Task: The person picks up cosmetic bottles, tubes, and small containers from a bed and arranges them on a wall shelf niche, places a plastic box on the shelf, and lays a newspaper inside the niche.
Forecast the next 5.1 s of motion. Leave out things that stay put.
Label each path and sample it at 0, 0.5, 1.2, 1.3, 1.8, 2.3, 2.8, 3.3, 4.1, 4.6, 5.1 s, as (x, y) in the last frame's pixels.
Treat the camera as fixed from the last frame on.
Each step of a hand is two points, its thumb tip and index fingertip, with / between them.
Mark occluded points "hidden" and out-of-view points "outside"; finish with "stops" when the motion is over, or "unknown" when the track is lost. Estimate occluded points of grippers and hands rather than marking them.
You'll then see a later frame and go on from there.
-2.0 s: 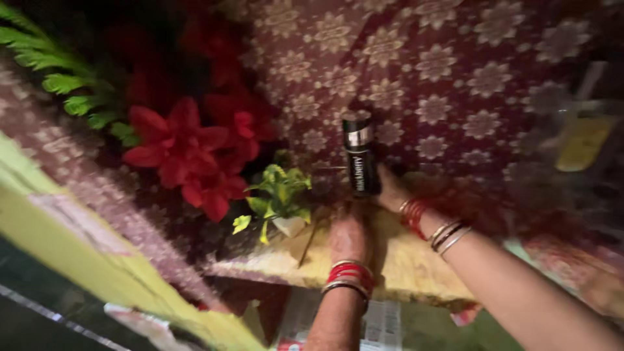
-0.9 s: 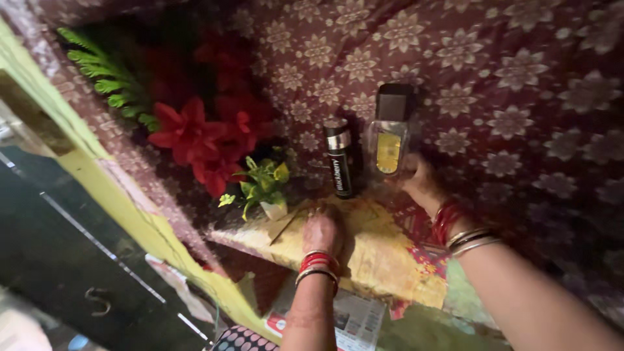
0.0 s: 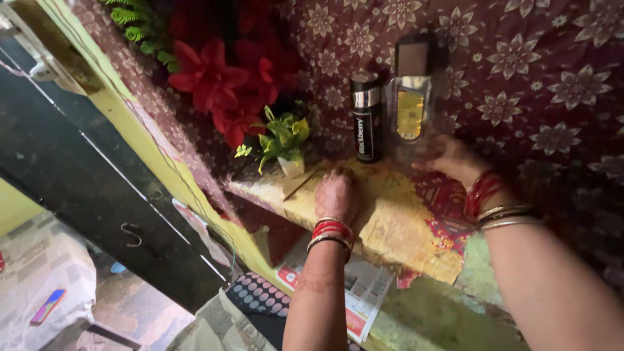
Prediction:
black and grey deodorant can: hidden hidden hidden hidden hidden outside outside outside outside outside (196, 339)
left hand: (353, 182)/(352, 179) (366, 201)/(358, 196) (371, 208)/(359, 194) (371, 208)/(360, 197) (367, 229)/(349, 203) outside outside outside outside outside (180, 257)/(177, 261)
right hand: (419, 165)/(418, 140) (418, 160)/(424, 132) (414, 163)/(427, 136) (427, 153)/(448, 130) (367, 182)/(370, 168) (261, 350)/(263, 339) outside outside outside outside outside/(221, 336)

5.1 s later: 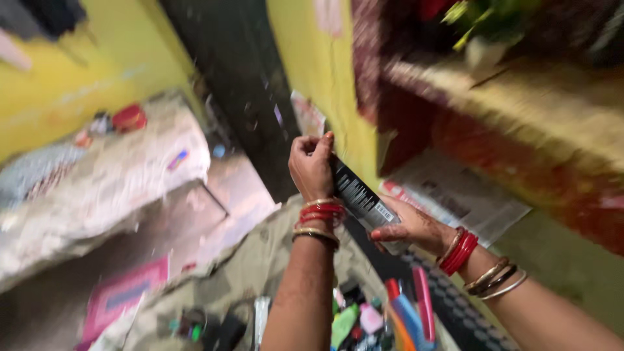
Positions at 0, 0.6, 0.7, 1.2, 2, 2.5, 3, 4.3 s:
black and grey deodorant can: (363, 200) (569, 57) (607, 72) outside outside outside outside outside
left hand: (331, 135)/(323, 140) (578, 54)/(523, 33) (608, 53)/(581, 37) outside/(623, 66) (589, 154)/(583, 141) (590, 153)/(583, 138) (596, 155)/(588, 140) outside
right hand: (374, 233)/(360, 213) (567, 129)/(546, 106) (619, 118)/(579, 101) outside outside outside outside (317, 315)/(315, 316)

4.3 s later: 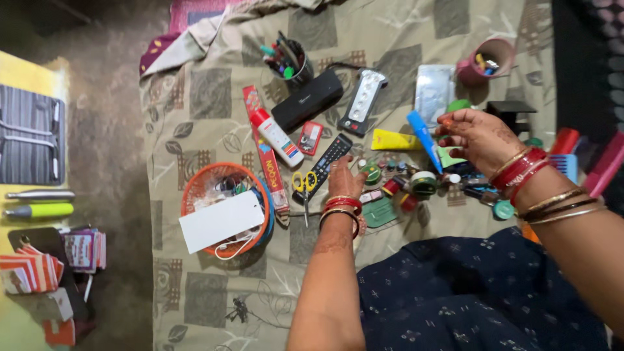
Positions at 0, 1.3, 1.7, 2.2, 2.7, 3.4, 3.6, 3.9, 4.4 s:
white powder bottle with red cap: hidden (290, 132) (459, 61) hidden hidden hidden hidden hidden hidden
left hand: (367, 174)/(350, 158) (327, 145)/(312, 134) (431, 135)/(425, 120) outside unknown
right hand: (450, 124)/(445, 124) (402, 148)/(398, 149) (478, 81)/(455, 74) unknown

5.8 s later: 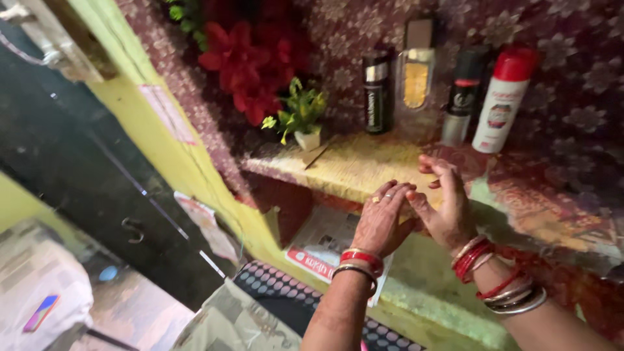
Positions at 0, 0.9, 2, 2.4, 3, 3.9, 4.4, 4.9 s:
left hand: (417, 220)/(411, 188) outside outside outside outside outside outside outside
right hand: (406, 192)/(425, 159) outside outside outside outside outside outside outside

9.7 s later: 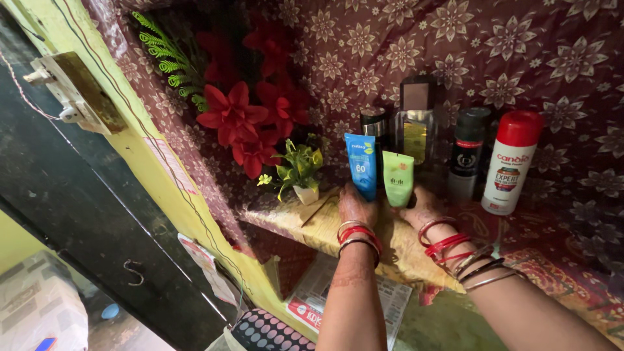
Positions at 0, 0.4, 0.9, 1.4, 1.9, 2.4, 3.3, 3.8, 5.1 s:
yellow cosmetic tube: hidden hidden hidden outside outside outside outside outside (273, 322)
left hand: (375, 194)/(353, 184) (380, 197)/(338, 180) (387, 231)/(364, 215) outside/(280, 332) outside outside outside outside (262, 335)/(246, 310)
right hand: (389, 209)/(405, 185) (382, 210)/(404, 180) (417, 219)/(430, 194) (286, 349)/(290, 315) outside outside outside outside (283, 350)/(277, 322)

